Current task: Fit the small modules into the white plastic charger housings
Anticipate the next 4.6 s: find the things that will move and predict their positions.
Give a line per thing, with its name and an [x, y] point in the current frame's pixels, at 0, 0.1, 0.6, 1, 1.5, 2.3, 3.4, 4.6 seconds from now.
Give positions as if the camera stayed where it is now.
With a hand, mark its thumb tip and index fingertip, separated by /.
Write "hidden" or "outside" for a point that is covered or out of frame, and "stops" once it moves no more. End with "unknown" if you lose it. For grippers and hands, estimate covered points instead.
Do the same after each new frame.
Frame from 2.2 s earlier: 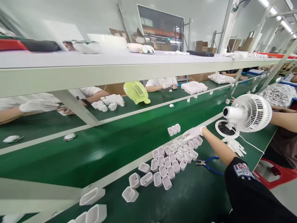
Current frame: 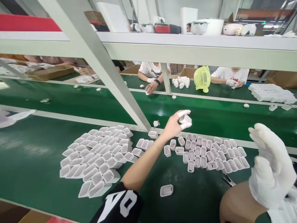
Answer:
white charger housing with module inside: [184, 119] [184, 117] [182, 124] stops
white plastic charger housing: hidden hidden hidden [138, 130] [137, 129] [151, 149] [157, 149] [170, 141]
small charger circuit module: [156, 123] [156, 123] [156, 123] [156, 123] [166, 125] [148, 150] [132, 149] [148, 144]
left hand: [189, 122]/[190, 113] [189, 121]/[189, 114] [172, 126]/[173, 116] [149, 129]/[141, 120] [141, 134]/[139, 120] [143, 135]/[158, 147] [153, 135]/[169, 147] [178, 151]/[178, 130]

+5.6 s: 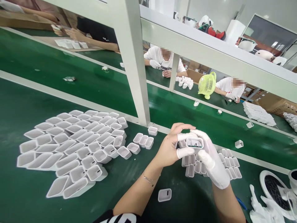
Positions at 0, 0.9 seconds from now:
white plastic charger housing: [195, 143] [197, 153]
small charger circuit module: [195, 144] [198, 154]
left hand: [198, 148]/[199, 143] [200, 164]/[209, 143]
right hand: [195, 149]/[190, 133] [200, 155]/[201, 146]

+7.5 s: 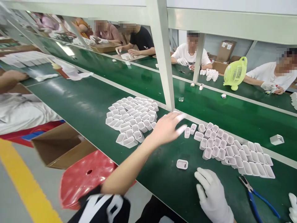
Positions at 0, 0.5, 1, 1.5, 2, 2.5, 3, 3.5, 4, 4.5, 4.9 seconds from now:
white plastic charger housing: [182, 164] [182, 164] [182, 164] [182, 164] [185, 166] [190, 197] [191, 193] [194, 192] [198, 195] [196, 195] [189, 179]
small charger circuit module: [181, 99] [187, 113] [200, 142] [210, 167] [215, 183] [207, 203] [205, 201] [205, 198] [201, 198] [198, 197] [189, 178]
left hand: [183, 126]/[185, 117] [191, 104]/[190, 101] [211, 155]/[211, 130] [198, 182]/[191, 164] [186, 170]/[184, 163] [190, 184]/[196, 182] [189, 183]/[190, 184] [191, 183]/[193, 183] [197, 177]/[201, 186] [198, 175]/[198, 185] [196, 167]/[193, 173]
right hand: [200, 186]/[194, 176] [171, 155]/[166, 148] [195, 168]/[197, 152] [209, 178]/[212, 158] [217, 186]/[217, 172] [213, 221]/[214, 193] [210, 218]/[202, 196] [209, 215]/[199, 197] [198, 193]/[203, 163] [194, 189]/[196, 162] [204, 190]/[208, 161]

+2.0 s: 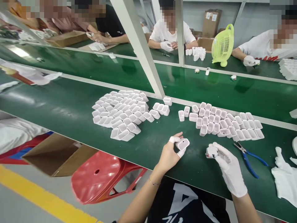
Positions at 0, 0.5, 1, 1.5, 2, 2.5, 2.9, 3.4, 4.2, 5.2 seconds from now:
white plastic charger housing: [183, 144] [189, 165] [189, 162] [192, 161] [197, 163] [195, 164] [186, 152] [206, 139] [229, 92] [225, 110]
small charger circuit module: [212, 152] [204, 165] [203, 165] [203, 163] [200, 165] [197, 165] [187, 152] hidden hidden hidden
left hand: [184, 147]/[182, 142] [187, 155]/[194, 154] [186, 154]/[189, 156] [188, 154]/[191, 155] [194, 149]/[199, 156] [194, 148]/[196, 156] [191, 141]/[190, 147] [175, 140]/[188, 136] [184, 170]/[187, 158] [197, 192]/[195, 195]
right hand: [214, 154]/[213, 143] [211, 178]/[209, 157] [208, 177]/[200, 163] [207, 175]/[197, 164] [197, 161]/[199, 137] [193, 160]/[193, 139] [201, 158]/[202, 134] [214, 136]/[205, 128] [228, 93]/[233, 84] [175, 150]/[169, 146]

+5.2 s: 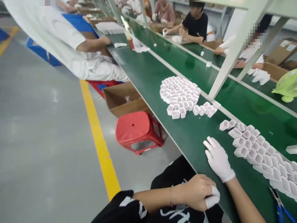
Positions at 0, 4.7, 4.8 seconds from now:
small green and white packet: hidden [194, 222] [184, 212]
right hand: [208, 152]/[203, 144] [194, 220]/outside [190, 215]/[189, 221]

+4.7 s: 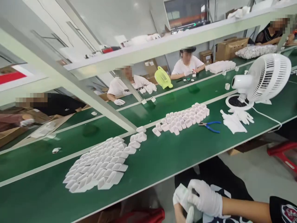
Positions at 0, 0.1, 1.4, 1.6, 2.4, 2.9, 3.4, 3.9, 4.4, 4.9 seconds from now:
small green and white packet: [187, 199] [186, 207] [196, 200] [200, 191] [201, 181] stops
thin white stick: hidden hidden [189, 170] [181, 170] [182, 151] [188, 150] [201, 156] [214, 147] [200, 172] [201, 171]
right hand: [186, 199]/[192, 200] [184, 201]/[191, 204] [199, 168]/[200, 162] [189, 168]/[191, 164] [183, 154]/[180, 147] [184, 153]/[179, 152] [203, 144]/[202, 148] [214, 143]/[210, 143] [197, 180]/[198, 178] [208, 160]/[204, 163]

